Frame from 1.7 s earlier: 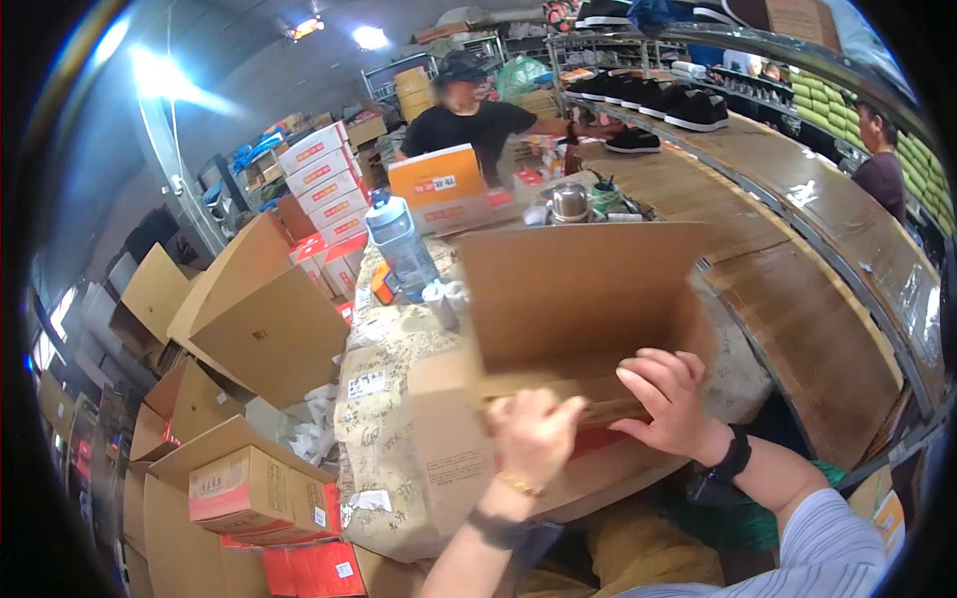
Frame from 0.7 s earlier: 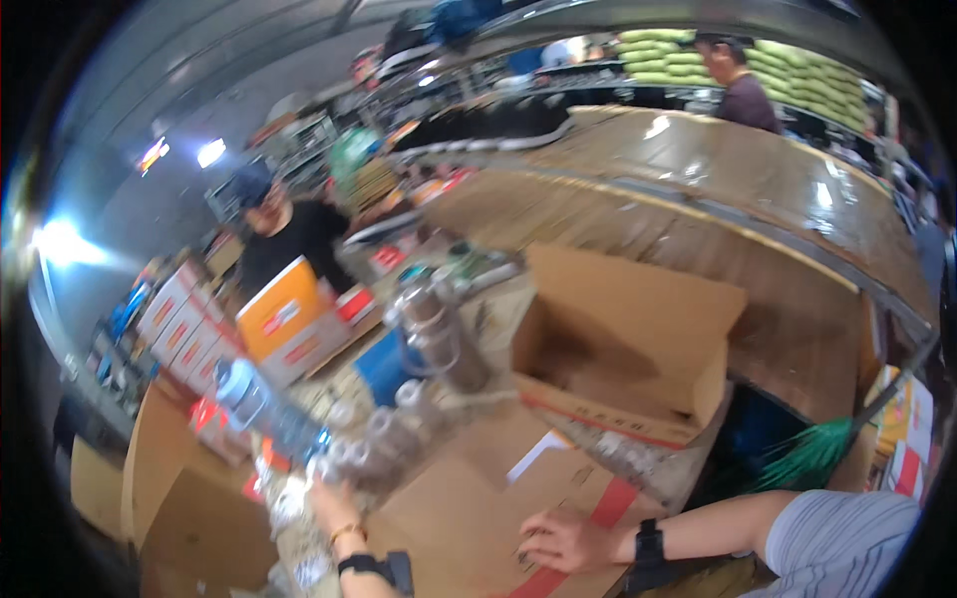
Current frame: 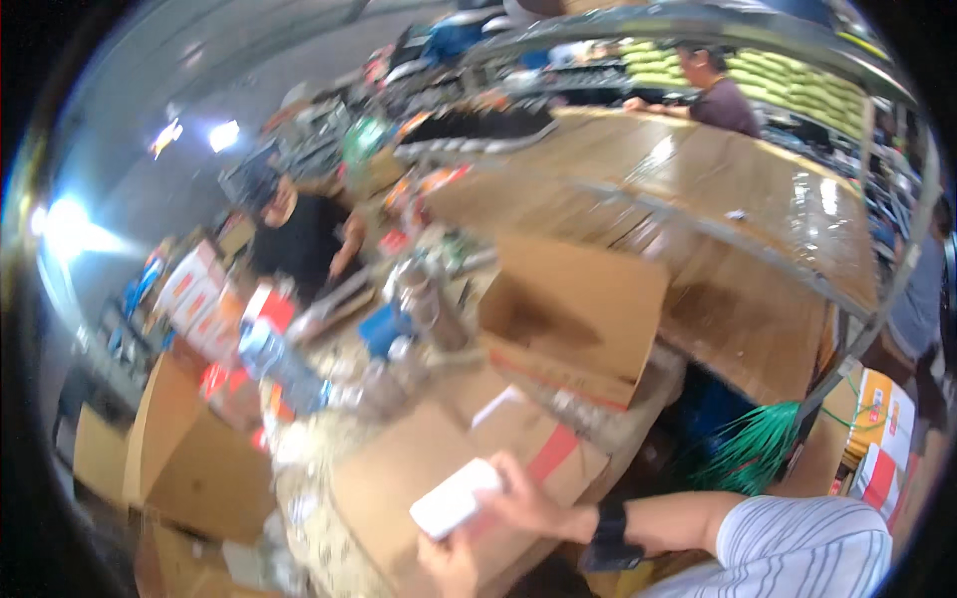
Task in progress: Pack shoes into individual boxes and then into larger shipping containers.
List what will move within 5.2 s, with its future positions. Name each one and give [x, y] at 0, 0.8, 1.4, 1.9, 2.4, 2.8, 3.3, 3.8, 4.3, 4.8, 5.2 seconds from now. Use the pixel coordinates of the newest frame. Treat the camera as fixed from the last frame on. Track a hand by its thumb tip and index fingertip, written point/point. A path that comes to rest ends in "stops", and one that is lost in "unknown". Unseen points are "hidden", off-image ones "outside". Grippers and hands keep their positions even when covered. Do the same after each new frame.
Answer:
white label roll: [456, 498] [468, 596] outside outside outside [455, 592] outside outside outside outside [422, 545]
left hand: [451, 520]/[439, 506] outside/[434, 584] outside/[471, 591] outside outside outside outside outside outside outside outside
right hand: [476, 494]/[475, 478] [511, 591]/[491, 580] outside [498, 594]/[480, 581] outside [480, 580]/[472, 574] outside outside outside outside [439, 543]/[437, 540]

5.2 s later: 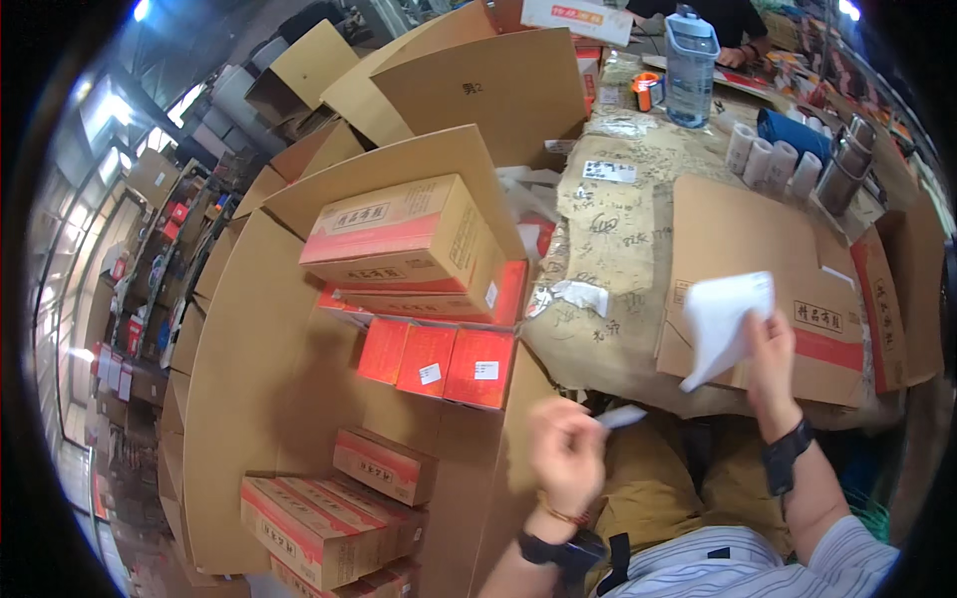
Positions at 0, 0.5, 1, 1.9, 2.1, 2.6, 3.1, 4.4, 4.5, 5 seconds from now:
white label roll: [730, 306] [761, 312] [723, 312] [694, 189] [689, 148] [721, 148] stops
small white sticker label: [621, 417] [396, 367] [387, 370] stops
white label backing scrap: hidden hidden hidden [815, 319] [796, 351] [807, 354] [751, 305] hidden hidden hidden
left hand: [575, 411]/[569, 419] [387, 368]/[379, 382] [512, 331]/[494, 315] [682, 172]/[678, 180] [690, 141]/[680, 135] [732, 176]/[729, 146] [737, 301]/[739, 299] [800, 475]/[809, 442] [805, 483]/[811, 451] [824, 506]/[835, 475]
right hand: [749, 320]/[743, 315] [778, 313]/[772, 300] [752, 316]/[751, 304] [815, 304]/[820, 306] [799, 336]/[806, 321] [802, 338]/[796, 336] [814, 328]/[796, 292] [817, 323]/[814, 315] [814, 334]/[815, 324] [839, 337]/[841, 323]

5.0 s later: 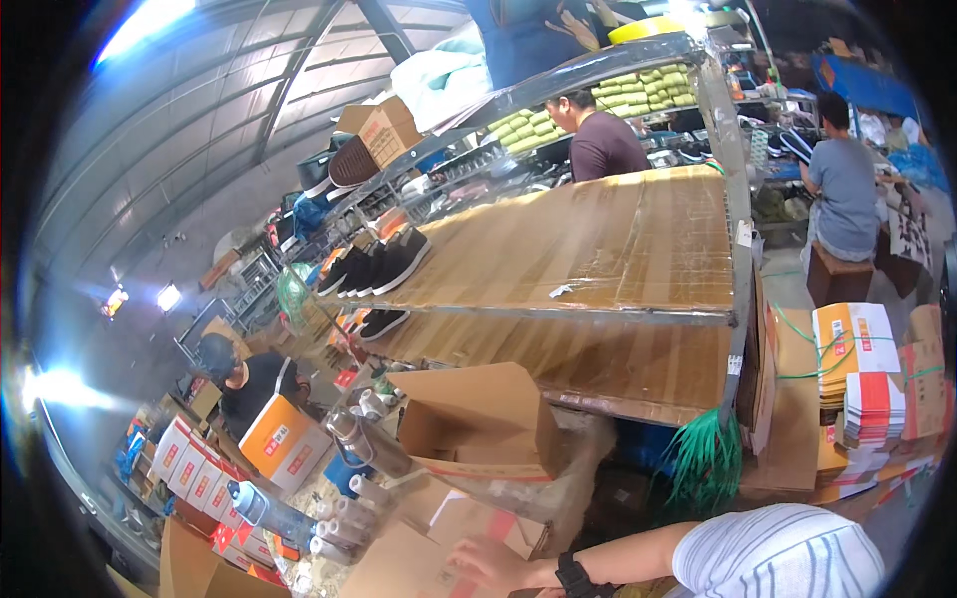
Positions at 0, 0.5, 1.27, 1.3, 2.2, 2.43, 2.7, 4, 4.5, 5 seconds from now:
left hand: [600, 596]/[570, 590] outside/[577, 595] outside outside outside outside outside outside outside outside
right hand: [456, 569]/[451, 558] [468, 584]/[463, 578] outside outside outside/[448, 581] outside outside outside outside outside

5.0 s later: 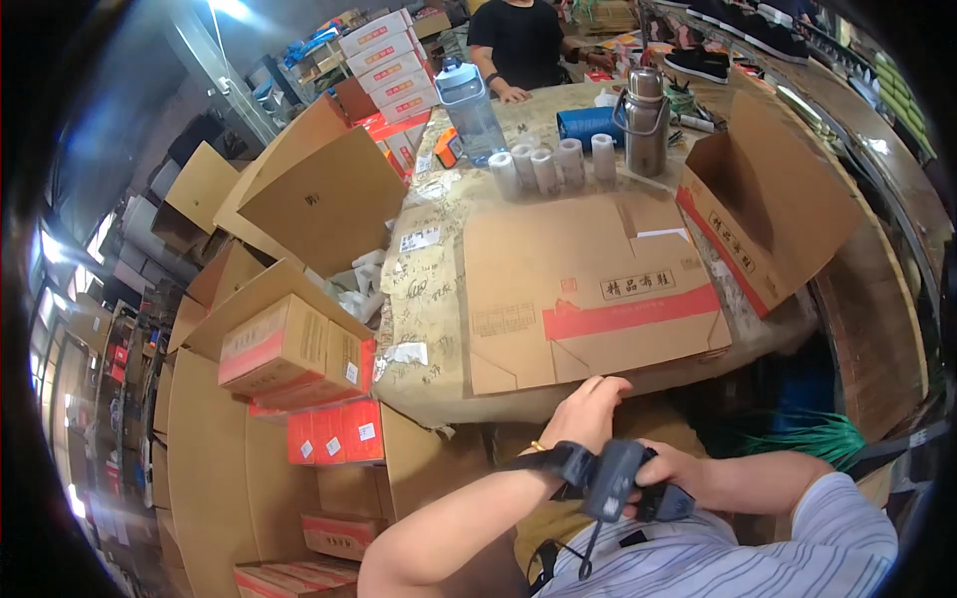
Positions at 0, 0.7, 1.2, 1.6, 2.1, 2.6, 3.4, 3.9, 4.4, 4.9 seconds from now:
left hand: [612, 405]/[624, 383] [613, 404]/[624, 388] [642, 434]/[662, 418] [680, 554]/[711, 553] [677, 511]/[695, 507] [632, 473]/[646, 482] [617, 353]/[633, 360] [626, 416]/[641, 395] [635, 492]/[643, 424] [577, 438]/[558, 403]
right hand: [639, 493]/[601, 485] [635, 480]/[606, 461] [616, 509]/[586, 486] [592, 470]/[566, 480] [566, 426]/[509, 446] [597, 435]/[561, 426] [604, 460]/[568, 433] [640, 459]/[601, 437] [641, 417]/[619, 391] [596, 337]/[583, 334]

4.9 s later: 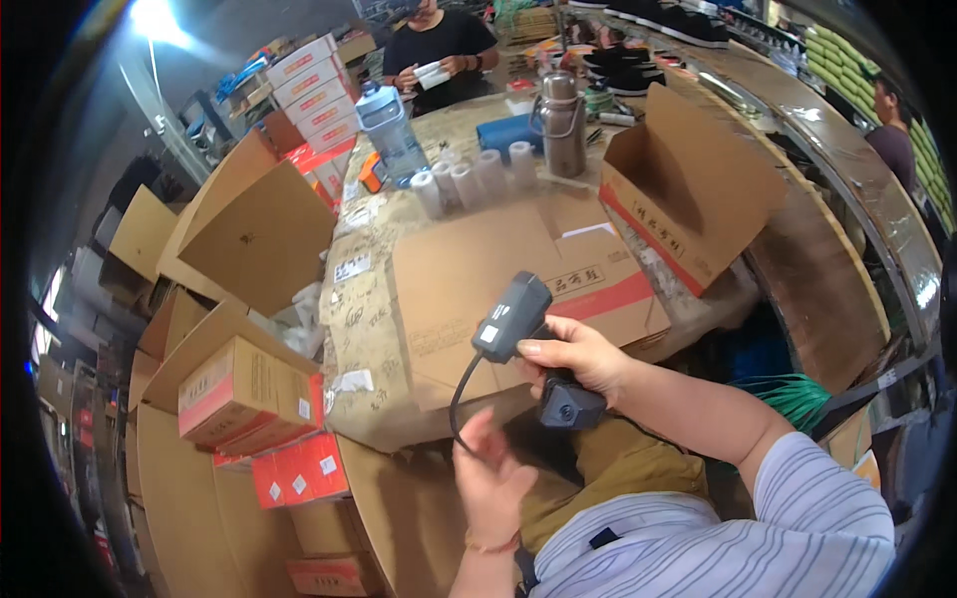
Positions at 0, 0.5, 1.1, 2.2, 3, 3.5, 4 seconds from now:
left hand: [524, 443]/[499, 413] [535, 385]/[546, 380] [479, 402]/[487, 389] [539, 544]/[509, 544] [551, 552]/[524, 541] [564, 557]/[530, 544] [567, 566]/[533, 557]
right hand: [519, 343]/[509, 343] [435, 317]/[446, 297] [607, 412]/[600, 411] [587, 513]/[575, 502] [572, 531]/[574, 520] [578, 533]/[571, 528] [584, 533]/[576, 524]

